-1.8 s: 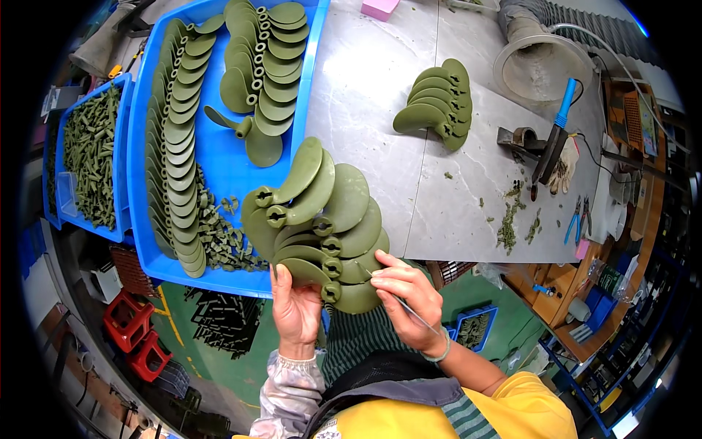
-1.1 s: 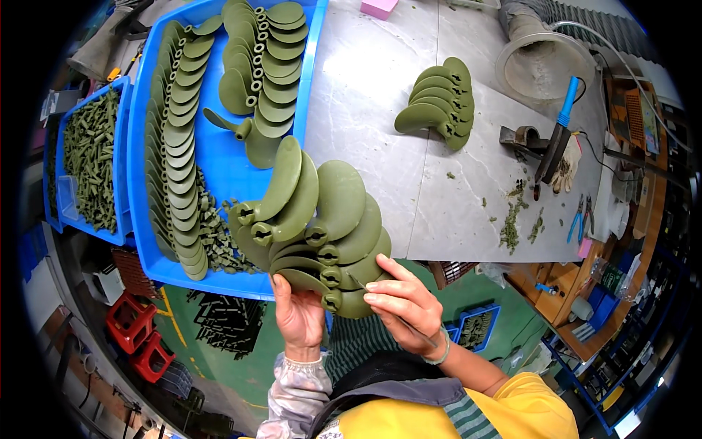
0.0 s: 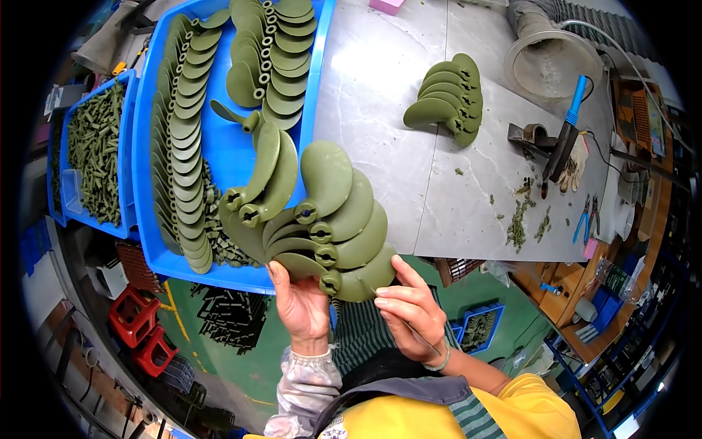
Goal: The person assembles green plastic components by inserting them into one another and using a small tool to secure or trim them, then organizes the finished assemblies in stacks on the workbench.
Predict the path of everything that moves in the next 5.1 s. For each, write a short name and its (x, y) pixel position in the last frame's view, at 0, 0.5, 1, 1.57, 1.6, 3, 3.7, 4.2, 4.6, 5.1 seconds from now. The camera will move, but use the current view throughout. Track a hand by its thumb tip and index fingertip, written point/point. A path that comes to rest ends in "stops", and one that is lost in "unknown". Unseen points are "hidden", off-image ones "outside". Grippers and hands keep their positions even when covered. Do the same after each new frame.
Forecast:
stack of green plastic propellers: (310, 222) (317, 217) (316, 217) (316, 220) (317, 220) (330, 218) (319, 208) (325, 206) (326, 205) (320, 205)
slim metal trimming knife: (403, 319) (404, 323) (403, 328) (403, 334) (404, 333) (406, 340) (413, 299) stops
right hand: (376, 311)/(376, 299) (378, 309)/(382, 299) (376, 314)/(380, 306) (371, 321)/(375, 316) (372, 321)/(376, 316) (377, 324)/(382, 319) (397, 289)/(395, 280) (388, 293)/(389, 282) stops

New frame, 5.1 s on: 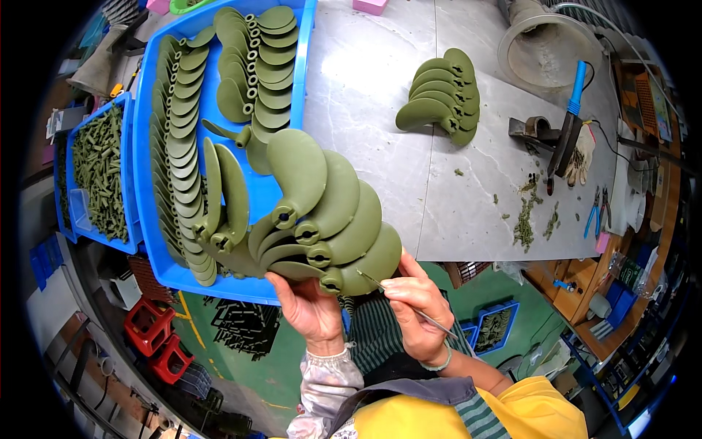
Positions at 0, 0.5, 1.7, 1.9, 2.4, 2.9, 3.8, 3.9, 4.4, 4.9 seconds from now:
stack of green plastic propellers: (303, 222) (307, 221) (436, 186) (438, 184) (443, 152) stops
slim metal trimming knife: (408, 305) (414, 302) (437, 258) (439, 254) (459, 209) (447, 235) (431, 246) (433, 248) (426, 268) (412, 287)
stack of green plastic propellers: (248, 113) (248, 113) (248, 113) (248, 113) (248, 113) (248, 113) (240, 96) (246, 85) (214, 78) (196, 152)
right hand: (387, 300)/(384, 292) (393, 300)/(390, 292) (420, 255)/(429, 249) (428, 250)/(432, 241) (444, 208)/(448, 197) (421, 241)/(430, 229) (411, 256)/(420, 242) (415, 257)/(423, 245) (411, 274)/(418, 271) (409, 282)/(385, 253)

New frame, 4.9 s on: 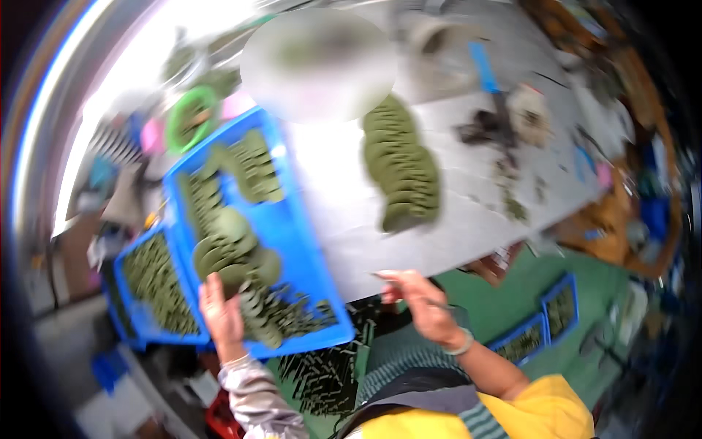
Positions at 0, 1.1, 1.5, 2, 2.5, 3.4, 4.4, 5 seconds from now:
slim metal trimming knife: (411, 292) (373, 290) (367, 303) (390, 289) (403, 293) (376, 305) (372, 307) (368, 304)
stack of green plastic propellers: (236, 256) (325, 293) (323, 293) (335, 291) (336, 290) (343, 293) (343, 284) (341, 283)
left hand: (218, 282)/(213, 268) (298, 319)/(302, 299) (299, 320)/(303, 298) (304, 309)/(310, 291) (305, 315)/(308, 296) (320, 316)/(320, 298) (315, 306)/(320, 290) unknown
right hand: (405, 288)/(384, 276) (359, 295)/(347, 285) (355, 302)/(343, 293) (372, 288)/(365, 276) (384, 284)/(381, 277) (356, 303)/(352, 294) (358, 305)/(352, 295) (349, 301)/(350, 289)

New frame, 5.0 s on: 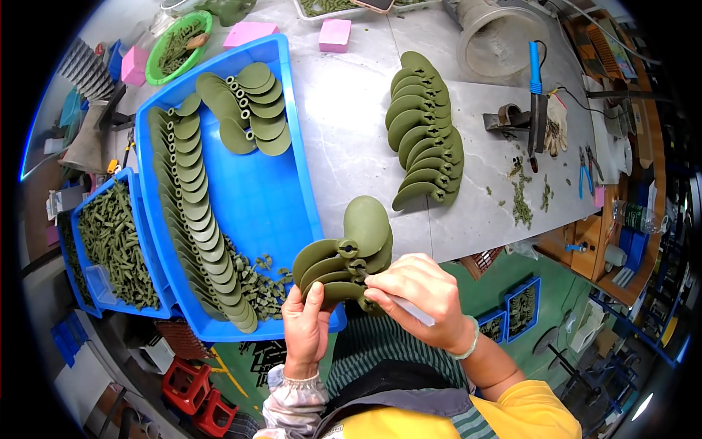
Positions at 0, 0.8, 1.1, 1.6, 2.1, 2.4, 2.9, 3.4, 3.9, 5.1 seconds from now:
slim metal trimming knife: (397, 301) (420, 291) (421, 293) (416, 289) (405, 289) (407, 292) (419, 275) (411, 272) (413, 275) (405, 328)
stack of green plastic propellers: (349, 264) (345, 261) (340, 258) (331, 254) (333, 257) (335, 257) (339, 260) (340, 262) (342, 261) (316, 247)
right hand: (371, 295)/(377, 282) (400, 292)/(400, 287) (399, 291)/(397, 284) (394, 286)/(389, 271) (390, 289)/(382, 276) (390, 293)/(383, 282) (400, 275)/(393, 264) (392, 275)/(380, 263) (395, 280)/(385, 269) (382, 325)/(380, 314)

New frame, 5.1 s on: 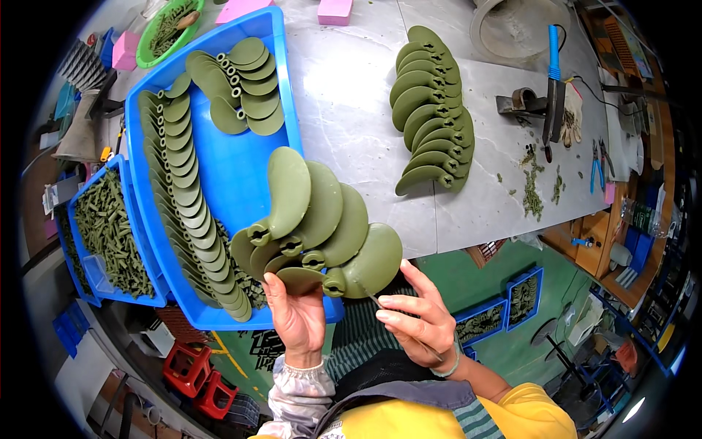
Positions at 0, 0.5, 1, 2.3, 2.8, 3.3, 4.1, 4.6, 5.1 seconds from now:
slim metal trimming knife: (406, 327) (409, 323) (414, 328) (424, 280) (421, 287) (440, 286) (454, 251) (461, 218) (486, 209)
stack of green plastic propellers: (311, 235) (314, 237) (313, 242) (347, 267) (349, 266) (364, 263) (432, 213) (432, 188) (446, 168)
left hand: (260, 281)/(274, 249) (262, 286)/(274, 252) (261, 293)/(271, 257) (301, 303)/(302, 271) (305, 300)/(308, 270) (316, 290)/(317, 263) (408, 229)/(399, 212) (425, 218)/(397, 184) (287, 181)/(258, 151)
right hand: (381, 322)/(379, 312) (383, 321)/(381, 310) (385, 325)/(386, 316) (407, 288)/(405, 277) (405, 293)/(399, 283) (435, 281)/(428, 269) (433, 256)/(449, 243) (442, 227)/(454, 212) (455, 220)/(473, 202)

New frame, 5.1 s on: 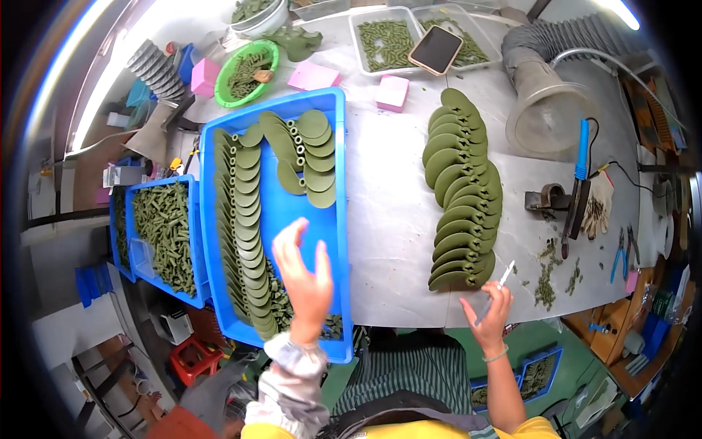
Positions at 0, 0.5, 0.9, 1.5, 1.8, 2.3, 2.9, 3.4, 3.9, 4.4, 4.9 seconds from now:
slim metal trimming knife: (495, 294) (481, 314) (478, 315) (446, 322) (404, 335) (376, 341) (376, 356) (389, 341) (390, 353) (379, 344) (376, 345)
stack of green plastic propellers: (301, 167) (295, 162) (289, 153) (277, 260) (319, 299) (313, 315) (316, 316) (326, 312) (333, 305) (334, 309) (330, 310)
left hand: (327, 248)/(308, 222) (319, 184)/(312, 156) (311, 175)/(307, 154) (244, 286)/(250, 267) (281, 324)/(290, 300) (285, 338)/(291, 309) (286, 339)/(295, 310) (299, 329)/(305, 306) (300, 326)/(307, 306) (301, 332)/(306, 313) (298, 321)/(308, 305)
right hand: (466, 300)/(484, 288) (457, 319)/(469, 310) (457, 320)/(466, 314) (442, 326)/(434, 303) (387, 335)/(378, 315) (367, 339)/(358, 325) (363, 344)/(354, 333) (378, 341)/(371, 328) (364, 345)/(361, 334) (357, 336)/(355, 326) (355, 341)/(354, 335)

